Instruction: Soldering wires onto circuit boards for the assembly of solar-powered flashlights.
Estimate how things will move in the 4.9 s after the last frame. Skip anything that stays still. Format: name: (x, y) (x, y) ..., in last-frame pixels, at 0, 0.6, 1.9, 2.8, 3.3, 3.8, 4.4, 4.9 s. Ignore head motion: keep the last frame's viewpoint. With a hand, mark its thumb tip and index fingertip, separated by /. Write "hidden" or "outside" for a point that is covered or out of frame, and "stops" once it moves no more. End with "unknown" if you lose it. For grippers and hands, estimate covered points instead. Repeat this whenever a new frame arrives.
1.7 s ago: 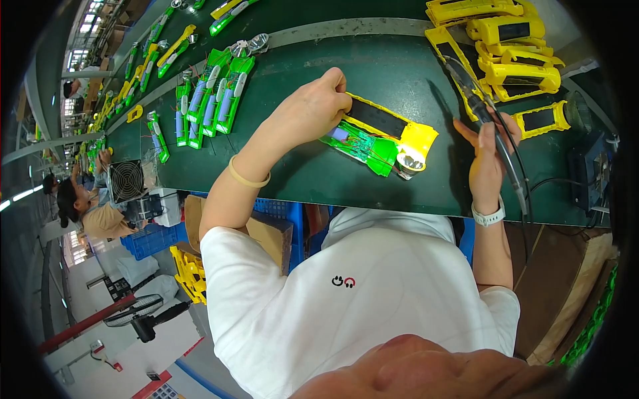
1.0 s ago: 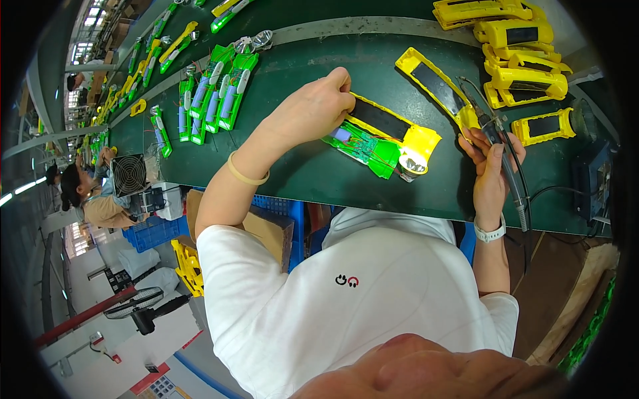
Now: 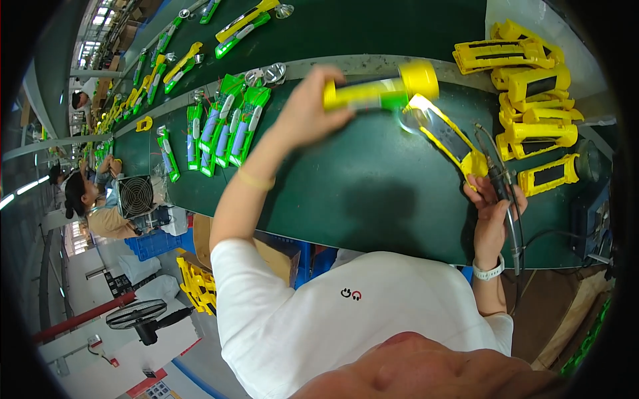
soldering iron with solder feeder: (502, 190) (491, 198) (494, 241) (487, 238) (489, 238) (491, 239) (489, 240) (484, 236)
yellow flashlight shell with solar panel: (379, 90) (355, 37) stops
green flashlight body with battery and circuit board: (377, 102) (361, 57) stops
yellow flashlight shell with solar panel: (447, 138) (433, 136) (439, 167) stops
green flashlight body with battery and circuit board: hidden hidden (413, 186) (415, 187) (416, 187) (410, 183) (406, 177) (401, 172)
left hand: (349, 113)/(340, 80) outside (405, 202)/(414, 196) (406, 191)/(409, 187) (407, 191)/(410, 187) (380, 206)/(374, 188) (398, 195)/(411, 195) (395, 196)/(408, 196)
right hand: (505, 205)/(508, 183) (497, 222)/(495, 198) (488, 237)/(500, 228) (470, 228)/(485, 225) (474, 228)/(487, 223) (480, 230)/(492, 224) (478, 230)/(491, 226) (466, 228)/(480, 224)

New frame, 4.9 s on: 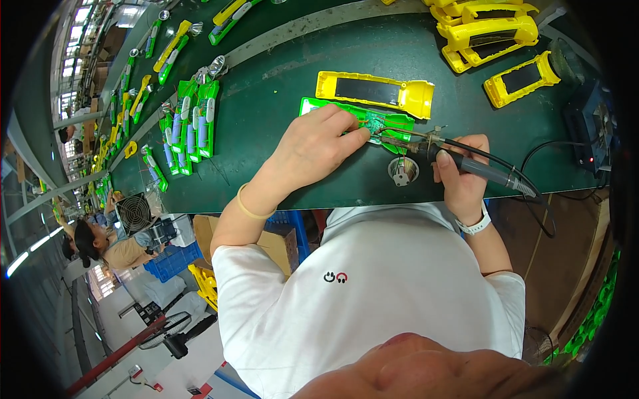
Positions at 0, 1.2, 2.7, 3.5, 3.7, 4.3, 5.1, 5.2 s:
soldering iron with solder feeder: (461, 162) (491, 127) (477, 100) (421, 107) (419, 106) (536, 124) (558, 155) (558, 162)
yellow flashlight shell with solar panel: (374, 93) (374, 93) (383, 99) (360, 94) (361, 94) (376, 101) stops
yellow flashlight shell with solar panel: (521, 79) (521, 79) (521, 79) (521, 79) (521, 79) (525, 75) (481, 98) (480, 101)
left hand: (349, 141)/(360, 136) (381, 112)/(384, 106) (367, 113)/(358, 105) (328, 101)/(330, 96) (327, 99)/(328, 96) (325, 101)/(328, 96) (331, 88)/(331, 80) (334, 80)/(334, 69)
right hand: (437, 156)/(454, 150) (474, 118)/(484, 113) (455, 89)/(462, 83) (400, 107)/(416, 98) (397, 105)/(413, 96) (523, 116)/(529, 100) (561, 168)/(561, 138) (563, 182)/(556, 144)

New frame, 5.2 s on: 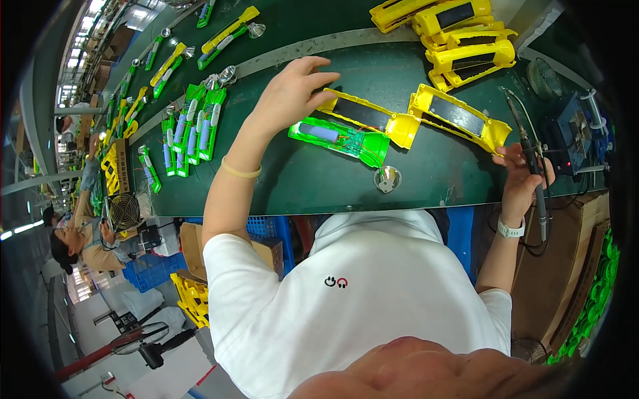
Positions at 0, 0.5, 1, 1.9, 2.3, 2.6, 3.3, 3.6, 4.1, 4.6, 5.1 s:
soldering iron with solder feeder: (532, 165) (461, 117) (440, 114) (434, 98) (444, 99) (452, 102) (469, 120) (458, 129) (448, 132) (452, 128) (457, 124)
yellow flashlight shell with solar panel: (369, 117) (355, 148) outside (279, 3) stops
green flashlight body with battery and circuit board: (340, 139) (354, 166) (299, 8) (276, 12) stops
yellow flashlight shell with solar panel: (459, 118) (380, 84) (357, 83) (355, 99) (360, 103) (356, 85) (362, 82) stops
green flashlight body with battery and circuit board: hidden hidden hidden (329, 120) (361, 137) (357, 116) (366, 110) (366, 110) (367, 111) stops
left hand: (332, 97)/(333, 87) (318, 163)/(328, 144) (293, 18)/outside (300, 125)/(315, 93) (338, 152)/(344, 121) (331, 132)/(325, 90) (355, 127)/(359, 107) (359, 121)/(362, 116) (357, 120)/(359, 114) (359, 117)/(360, 111) (361, 114)/(362, 109)
right hand: (538, 180)/(530, 151) (463, 122)/(460, 98) (430, 120)/(434, 103) (423, 89)/(419, 82) (425, 84)/(419, 75) (444, 90)/(438, 76) (472, 117)/(468, 109) (445, 123)/(453, 116) (426, 130)/(440, 124) (431, 123)/(442, 119) (440, 115)/(446, 115)

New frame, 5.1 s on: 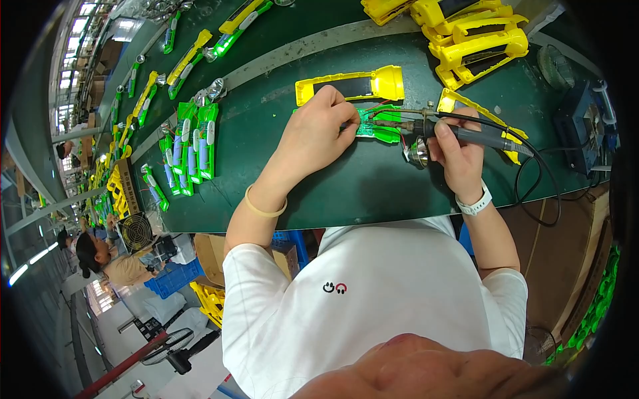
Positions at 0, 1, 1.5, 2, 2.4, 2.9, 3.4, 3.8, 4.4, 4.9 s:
soldering iron with solder feeder: (459, 134) (462, 140) (457, 142) (485, 131) (500, 129) (490, 132) (472, 143) (472, 152) (471, 123) (483, 121)
yellow flashlight shell with solar panel: (349, 87) (349, 87) (349, 87) (349, 87) (349, 87) (369, 109) (374, 109) (374, 109) (381, 108) (391, 111)
green flashlight body with battery and circuit board: (361, 123) (354, 122) (358, 120) (364, 120) (371, 119) (366, 146) (370, 132) stops
left hand: (351, 128)/(352, 123) (345, 138)/(355, 130) (343, 138)/(358, 130) (356, 133)/(368, 121) (391, 109)/(385, 101) (376, 125)/(377, 120) (372, 127)/(378, 122) (374, 126)/(379, 121) (382, 122)/(385, 118) (368, 127)/(367, 113)
right hand: (439, 126)/(447, 122) (441, 134)/(454, 121) (431, 136)/(445, 129) (481, 121)/(484, 117) (499, 121)/(501, 115) (485, 121)/(488, 117) (450, 138)/(463, 131) (446, 143)/(459, 137) (447, 110)/(455, 101) (465, 111)/(473, 102)

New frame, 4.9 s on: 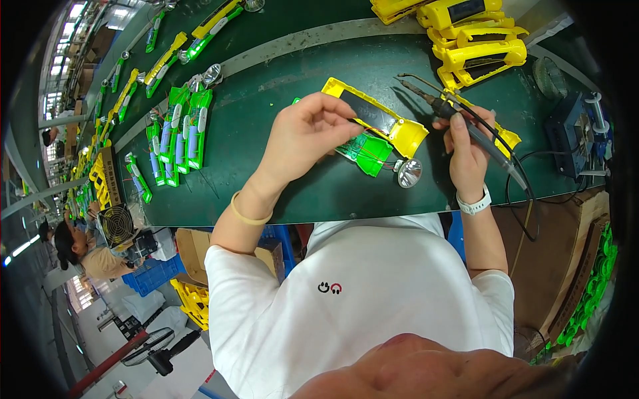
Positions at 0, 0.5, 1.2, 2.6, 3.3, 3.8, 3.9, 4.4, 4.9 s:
soldering iron with solder feeder: (469, 130) (437, 125) (416, 124) (473, 152) (487, 144) (485, 140) (485, 140) (486, 141) (480, 154)
yellow flashlight shell with solar panel: (483, 121) (483, 121) (483, 121) (413, 93) (427, 88) stops
left hand: (350, 131)/(350, 117) (327, 98)/(329, 92) (330, 100)/(332, 97) (335, 95)/(339, 93) (333, 108)/(341, 85) (336, 90)/(342, 72) (336, 93)/(341, 83) (343, 89)/(337, 90) (344, 89)/(339, 88)
right hand: (451, 119)/(460, 111) (414, 118)/(431, 111) (389, 119)/(407, 114) (479, 148)/(473, 127) (493, 141)/(486, 122) (493, 138)/(485, 120) unknown

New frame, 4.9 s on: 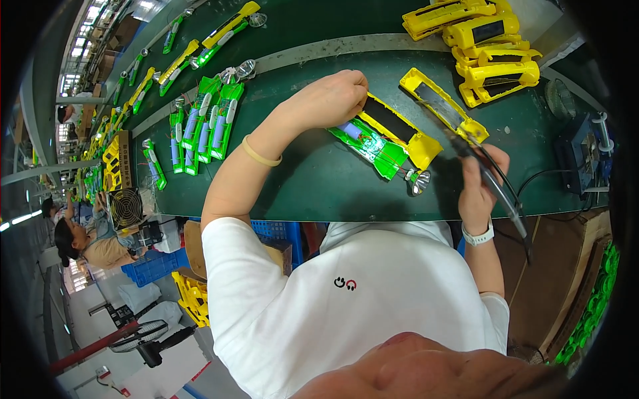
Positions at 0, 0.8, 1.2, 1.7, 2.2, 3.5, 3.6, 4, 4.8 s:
soldering iron with solder feeder: (487, 178) (430, 129) (501, 160) (492, 164) (495, 169) (492, 172) (492, 170) (497, 169) (500, 171)
yellow flashlight shell with solar panel: (395, 126) (383, 123) (389, 126) (391, 127) (390, 126) outside stops
yellow flashlight shell with solar panel: (442, 106) (442, 106) (442, 106) (440, 108) (441, 108) (443, 113) (441, 111) (443, 112) (407, 111)
green flashlight body with battery and circuit board: hidden hidden hidden hidden hidden outside outside (351, 87) (403, 140)
left hand: (360, 104)/(355, 102) (362, 103)/(361, 100) (360, 103)/(359, 101) (358, 106)/(356, 104) (354, 106)/(356, 100) outside outside (314, 113)/(316, 76) (392, 136)/(393, 108)
right hand: (466, 158)/(475, 147) (406, 123)/(419, 117) (496, 153)/(501, 143) (492, 161)/(493, 149) (492, 163)/(493, 150) (498, 182)/(500, 168) (497, 180)/(498, 166) (496, 161)/(493, 147) (504, 166)/(498, 157)

